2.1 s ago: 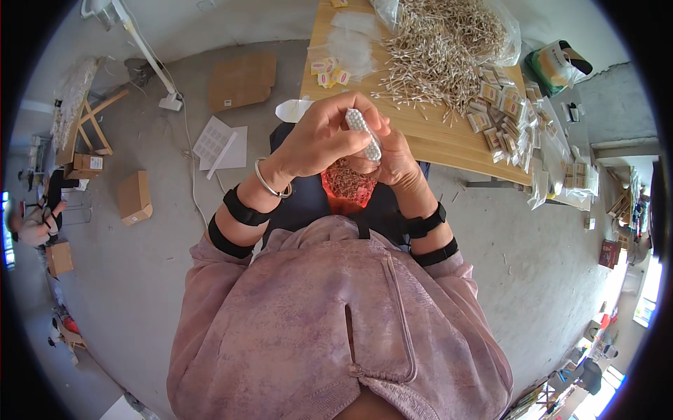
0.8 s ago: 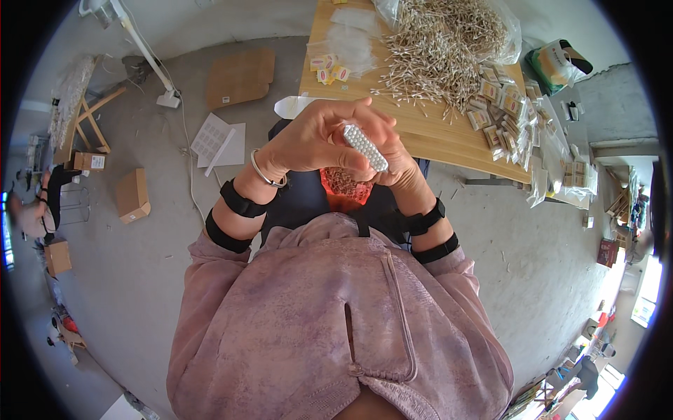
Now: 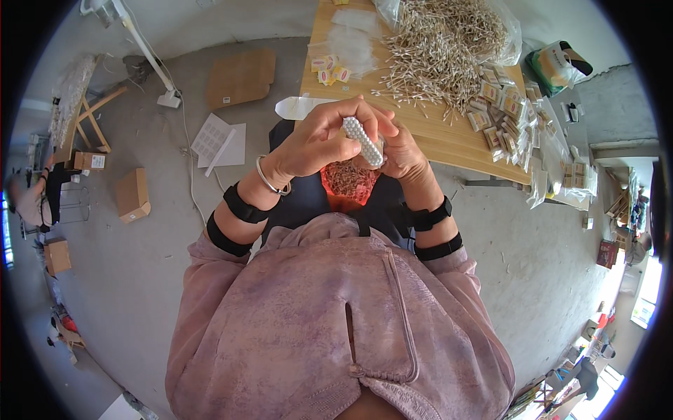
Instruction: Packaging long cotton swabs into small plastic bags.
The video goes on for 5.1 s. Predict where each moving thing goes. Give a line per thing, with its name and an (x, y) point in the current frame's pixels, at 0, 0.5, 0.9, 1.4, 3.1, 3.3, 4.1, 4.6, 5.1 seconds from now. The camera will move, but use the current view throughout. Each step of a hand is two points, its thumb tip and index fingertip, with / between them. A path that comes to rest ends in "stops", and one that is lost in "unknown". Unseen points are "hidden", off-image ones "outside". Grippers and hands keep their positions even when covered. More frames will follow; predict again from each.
small plastic bag of cotton swabs: (363, 143) (362, 143) (361, 142) (361, 141) (370, 135) (375, 136) (376, 144) stops
left hand: (357, 146)/(373, 139) (356, 148)/(370, 141) (353, 148)/(366, 141) (352, 145)/(364, 141) (370, 146)/(389, 96) (377, 155)/(397, 112) (382, 167)/(382, 150) (372, 148)/(384, 135) (368, 156)/(394, 132)

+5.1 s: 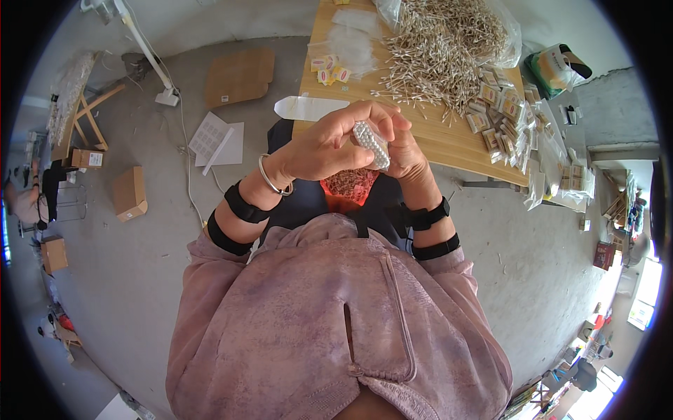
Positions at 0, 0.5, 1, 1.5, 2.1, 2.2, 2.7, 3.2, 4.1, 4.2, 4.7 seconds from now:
small plastic bag of cotton swabs: (370, 145) (369, 143) (371, 138) (371, 138) (372, 137) (371, 137) (378, 139) (387, 146) (428, 154) (433, 157) (460, 163)
left hand: (368, 157)/(394, 134) (365, 147)/(376, 141) (370, 142)/(386, 124) (357, 147)/(389, 116) (360, 143)/(391, 116) (360, 143)/(391, 116) (386, 161)/(381, 143) (390, 169)/(411, 140) (438, 178)/(444, 155) (443, 183)/(449, 160) (466, 189)/(471, 167)
right hand: (389, 111)/(354, 118) (389, 112)/(357, 117) (380, 117)/(360, 111) (386, 117)/(355, 119) (382, 117)/(354, 115) (386, 115)/(354, 117) (375, 116)/(351, 127) (385, 119)/(356, 130) (425, 131)/(399, 123) (409, 170)/(403, 133) (460, 146)/(432, 141)

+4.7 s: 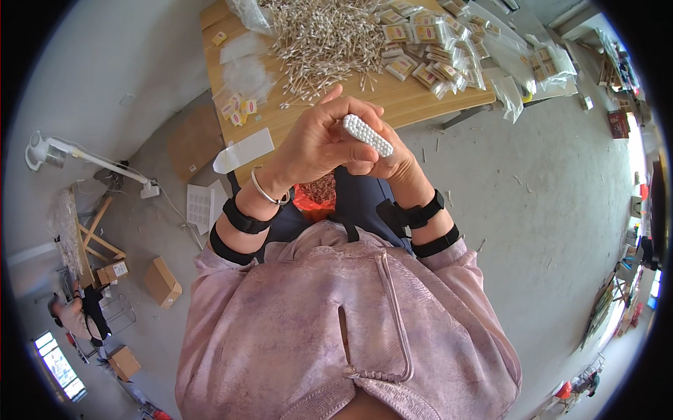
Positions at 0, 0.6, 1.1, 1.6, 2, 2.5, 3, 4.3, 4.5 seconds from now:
small plastic bag of cotton swabs: (367, 136) (363, 156) (333, 165) (329, 173) (326, 170) (328, 169) (327, 165) (321, 159) (321, 159)
left hand: (378, 164)/(374, 137) (375, 180)/(371, 156) (342, 193)/(345, 176) (331, 202)/(335, 179) (333, 199)/(337, 170) (336, 201)/(335, 172) (339, 197)/(337, 172) (320, 159)/(321, 161) (326, 170)/(324, 159)
right hand: (363, 116)/(335, 128) (356, 130)/(331, 131) (326, 158)/(304, 138) (313, 187)/(293, 154) (317, 157)/(292, 145) (323, 179)/(297, 144) (316, 165)/(298, 149) (320, 126)/(302, 133) (325, 127)/(301, 132)

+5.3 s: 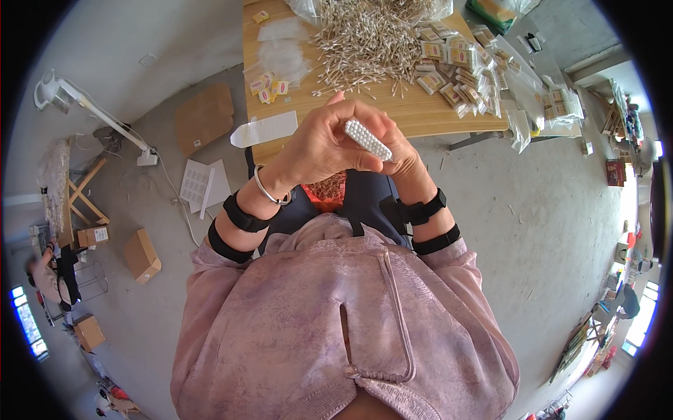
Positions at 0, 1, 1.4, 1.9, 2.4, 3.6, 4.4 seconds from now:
small plastic bag of cotton swabs: (367, 141) (363, 147) (361, 149) (344, 79) (330, 77) (286, 77) (311, 89)
left hand: (383, 169)/(374, 141) (370, 169)/(369, 143) (368, 173)/(366, 153) (382, 129)/(325, 56) (346, 77)/(311, 42) (295, 63)/(285, 50) (317, 74)/(307, 54)
right hand: (368, 116)/(340, 117) (361, 122)/(334, 125) (354, 125)/(329, 125) (345, 94)/(335, 93) (328, 83)/(317, 79) (302, 70)/(291, 69) (309, 78)/(293, 76)

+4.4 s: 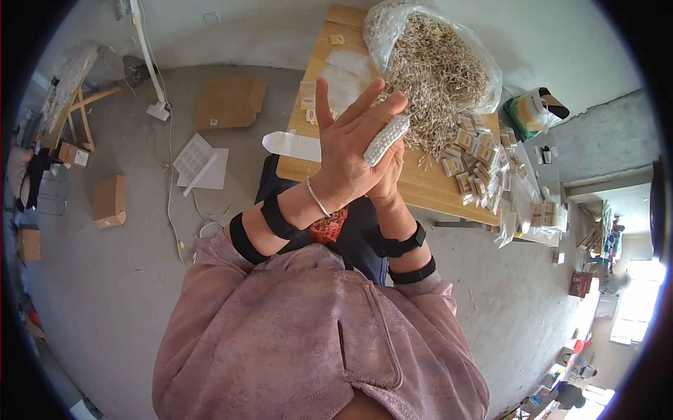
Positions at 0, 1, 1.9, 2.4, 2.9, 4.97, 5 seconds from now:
small plastic bag of cotton swabs: (386, 140) (342, 108) (359, 131) (357, 133) (354, 136) (355, 147) (355, 147)
left hand: (399, 132)/(403, 113) (338, 84)/(356, 79) unknown
right hand: (385, 129)/(372, 119) (373, 118)/(357, 122) (379, 132)/(379, 108) (366, 136)/(365, 119) (374, 128)/(373, 108) (346, 160)/(347, 141) (346, 159)/(347, 141)

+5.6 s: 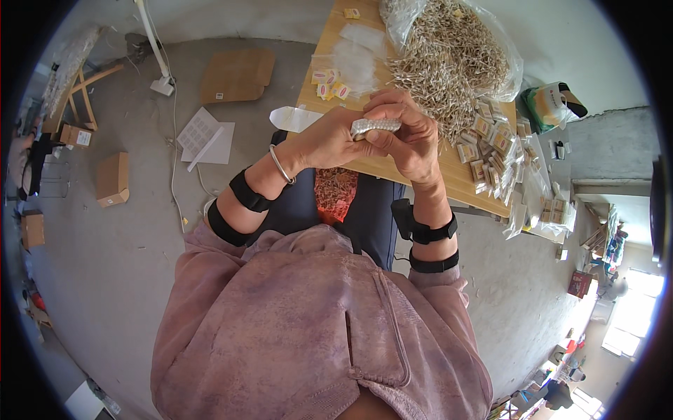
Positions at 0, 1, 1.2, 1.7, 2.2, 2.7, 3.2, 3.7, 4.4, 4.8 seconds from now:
small plastic bag of cotton swabs: (375, 127) (375, 127) (375, 127) (370, 124) (354, 109) (348, 100) (354, 108) (369, 111) (379, 171) (377, 173)
left hand: (377, 147)/(384, 130) (380, 151)/(386, 132) (382, 153)/(385, 136) (380, 143)/(391, 127) (379, 121)/(390, 109) (363, 93)/(376, 83) (365, 100)/(381, 87) (392, 125)/(396, 93) (375, 199)/(395, 177) (376, 200)/(386, 185)
right hand: (366, 136)/(368, 118) (368, 138)/(368, 119) (369, 136)/(368, 119) (371, 140)/(377, 93) (375, 131)/(388, 98) (374, 126)/(385, 102) (382, 117)/(373, 109) (394, 119)/(385, 107) (386, 159)/(367, 146) (389, 157)/(362, 145)

